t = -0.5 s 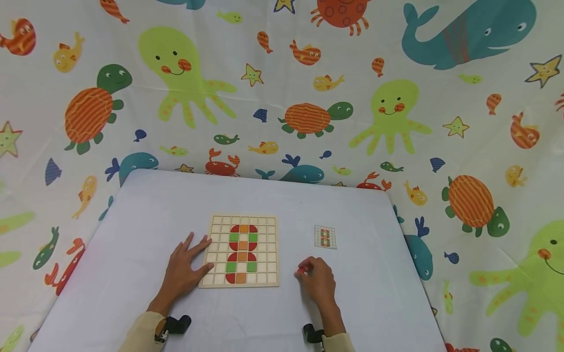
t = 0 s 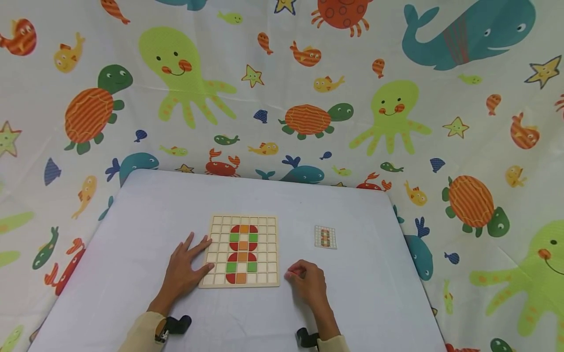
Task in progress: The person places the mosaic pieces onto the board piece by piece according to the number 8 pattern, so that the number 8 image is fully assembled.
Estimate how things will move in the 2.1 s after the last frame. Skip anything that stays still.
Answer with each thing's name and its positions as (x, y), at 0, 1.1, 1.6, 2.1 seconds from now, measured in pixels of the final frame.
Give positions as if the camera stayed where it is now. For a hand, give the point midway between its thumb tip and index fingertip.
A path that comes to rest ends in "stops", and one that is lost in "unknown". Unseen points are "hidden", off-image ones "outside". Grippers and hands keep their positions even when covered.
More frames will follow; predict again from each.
red quarter-circle mosaic piece: (290, 272) (258, 280) (253, 281) (250, 280)
right hand: (283, 275) (252, 279) (248, 277) (244, 276)

